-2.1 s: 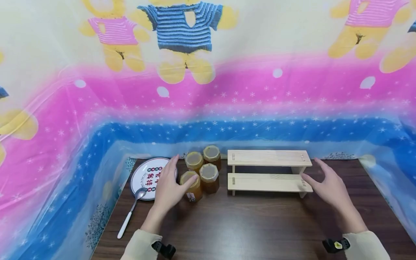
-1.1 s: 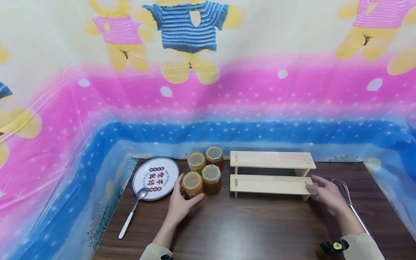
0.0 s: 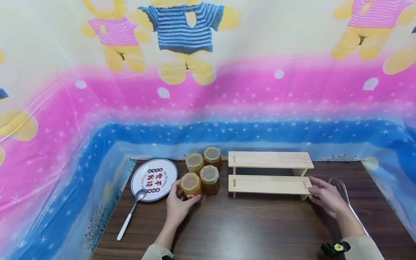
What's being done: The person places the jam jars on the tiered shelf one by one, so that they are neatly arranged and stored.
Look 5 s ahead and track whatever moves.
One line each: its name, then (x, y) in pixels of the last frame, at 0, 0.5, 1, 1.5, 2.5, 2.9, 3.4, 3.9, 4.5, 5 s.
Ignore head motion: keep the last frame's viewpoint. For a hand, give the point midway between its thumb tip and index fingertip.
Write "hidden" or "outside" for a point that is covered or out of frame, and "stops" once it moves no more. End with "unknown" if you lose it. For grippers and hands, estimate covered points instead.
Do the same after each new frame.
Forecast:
orange jam jar with white label: (191, 186) (189, 186) (184, 176) (192, 162) (247, 146) (267, 145) (285, 145) (289, 147) (293, 146) (293, 146)
left hand: (189, 184) (186, 184) (181, 174) (190, 161) (243, 144) (262, 143) (279, 142) (283, 144) stops

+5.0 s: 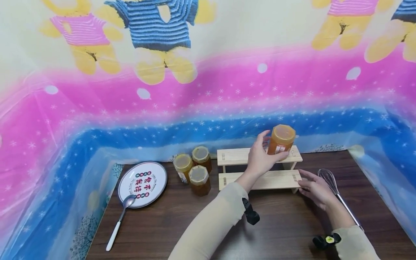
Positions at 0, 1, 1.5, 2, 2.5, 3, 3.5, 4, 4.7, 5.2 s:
brown jam jar with pale lid: (200, 180) (200, 180) (200, 180) (200, 180) (197, 180) (198, 181) (198, 180) (198, 180) (200, 177) (207, 160)
left hand: (271, 140) (234, 138) (202, 150) (191, 168) (195, 176) (196, 177) (196, 177) (196, 177) (198, 175) (204, 158)

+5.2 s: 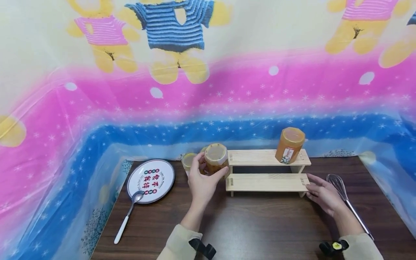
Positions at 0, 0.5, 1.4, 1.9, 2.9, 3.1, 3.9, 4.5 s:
brown jam jar with pale lid: (216, 159) (233, 149) (250, 145) stops
left hand: (213, 158) (229, 146) (244, 141) (245, 142) (239, 142) (231, 142) (191, 152) (189, 163)

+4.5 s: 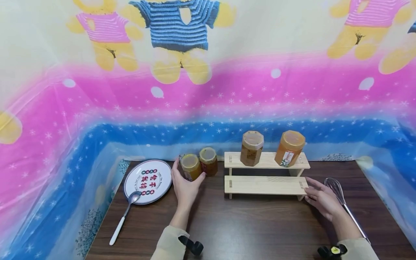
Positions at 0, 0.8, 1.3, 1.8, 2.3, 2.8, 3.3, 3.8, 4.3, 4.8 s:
yellow jam jar with white label: (191, 167) (191, 167) (191, 167) (191, 167) (191, 167) (192, 164) (194, 162) (211, 163) (237, 167) (264, 174)
left hand: (188, 163) (189, 166) (188, 165) (188, 166) (188, 165) (189, 163) (191, 162) (208, 164) (232, 168) (257, 173)

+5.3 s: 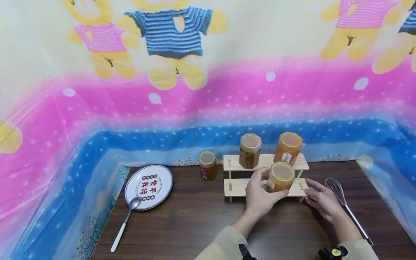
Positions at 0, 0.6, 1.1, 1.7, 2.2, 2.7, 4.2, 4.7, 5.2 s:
left hand: (273, 176) (281, 175) (281, 175) (280, 176) (271, 177) (248, 170) (205, 162) stops

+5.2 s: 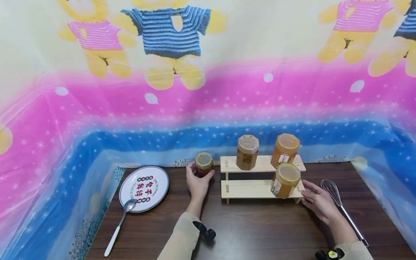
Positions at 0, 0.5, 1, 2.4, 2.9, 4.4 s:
dark amber jam jar with red label: (204, 164) (203, 165) (201, 162) (227, 174) (240, 179) (248, 179)
left hand: (202, 164) (201, 164) (199, 162) (223, 171) (235, 175) (243, 177)

